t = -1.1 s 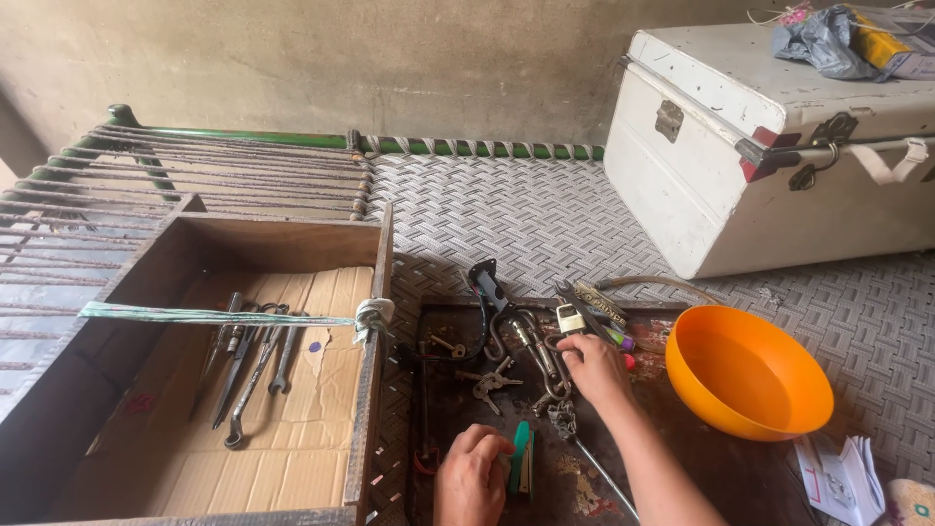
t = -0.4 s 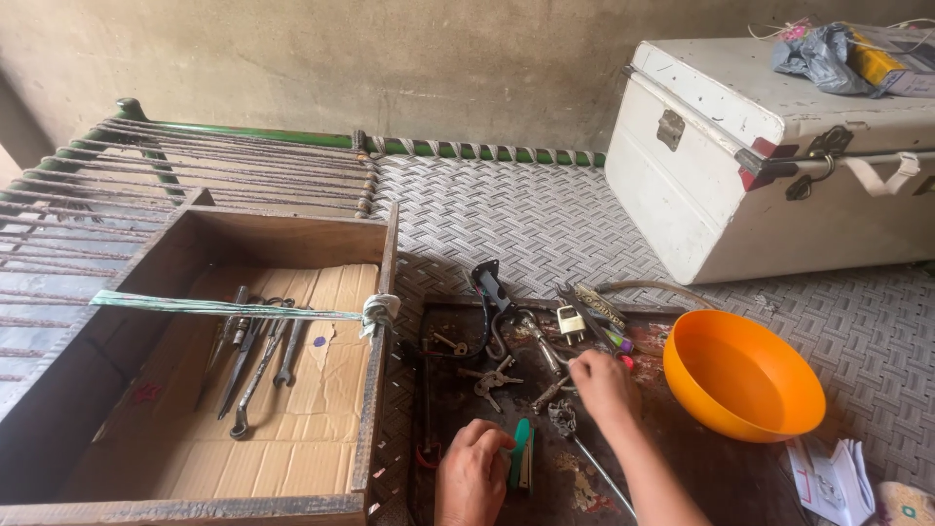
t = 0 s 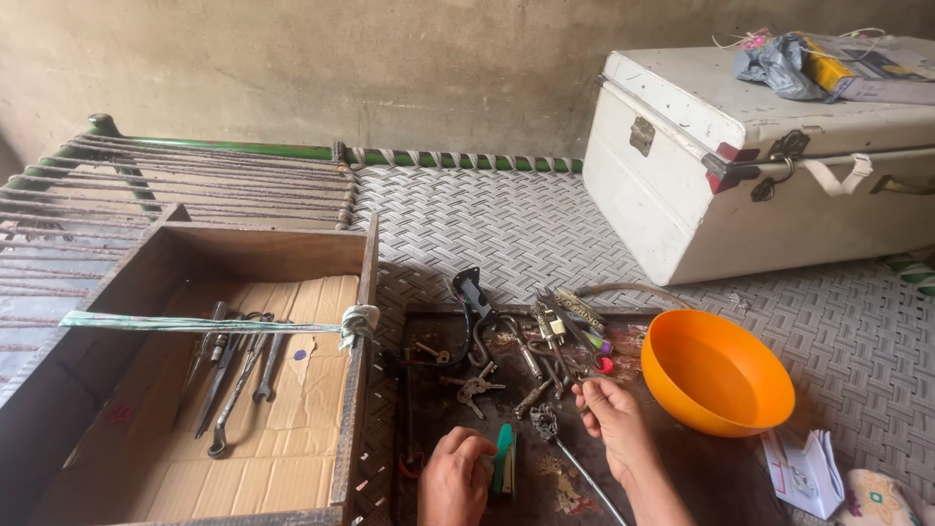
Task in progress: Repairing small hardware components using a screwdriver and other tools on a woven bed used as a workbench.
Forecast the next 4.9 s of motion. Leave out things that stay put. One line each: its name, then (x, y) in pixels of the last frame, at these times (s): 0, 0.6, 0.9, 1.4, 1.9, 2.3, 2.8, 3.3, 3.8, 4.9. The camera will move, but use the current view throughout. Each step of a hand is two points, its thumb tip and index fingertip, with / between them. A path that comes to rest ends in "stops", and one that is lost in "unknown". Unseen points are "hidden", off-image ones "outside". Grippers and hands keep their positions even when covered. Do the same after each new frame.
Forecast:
bent metal hook rod: (560, 359) (552, 382) (539, 381) (518, 400) (515, 406) (559, 368) (591, 371) (593, 364) (578, 370) (580, 381)
left hand: (473, 459)/(489, 451) (475, 460)/(489, 451) (473, 456)/(488, 440) (473, 455)/(488, 442) (473, 458)/(487, 443) (473, 458)/(488, 444) (497, 466)/(509, 453) (554, 438)/(568, 414) (563, 448)/(559, 434) (554, 420)/(572, 394)
right hand: (588, 385)/(577, 391) (586, 409)/(577, 412) (569, 422)/(564, 426) (564, 401)/(555, 395) (516, 383)/(506, 389) (579, 397)/(577, 382) (610, 407)/(608, 397) (609, 395)/(607, 385) (595, 396)/(585, 399) (574, 427)/(569, 418)

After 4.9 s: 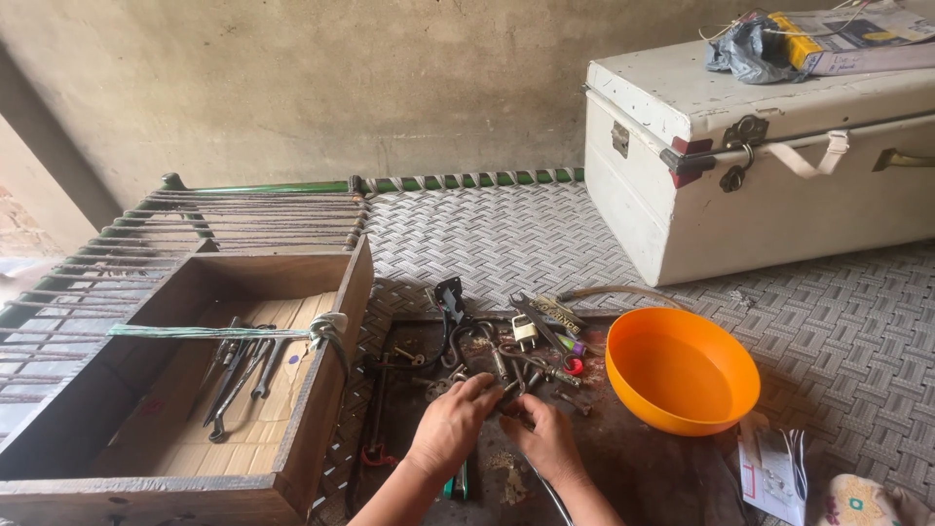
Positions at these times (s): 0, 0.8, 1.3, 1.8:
left hand: (476, 410)/(494, 386) (459, 402)/(482, 382) (462, 399)/(481, 380) (450, 326)/(460, 319)
right hand: (505, 419)/(505, 411) (503, 420)/(501, 411) (502, 420)/(500, 412) (526, 392)/(528, 397)

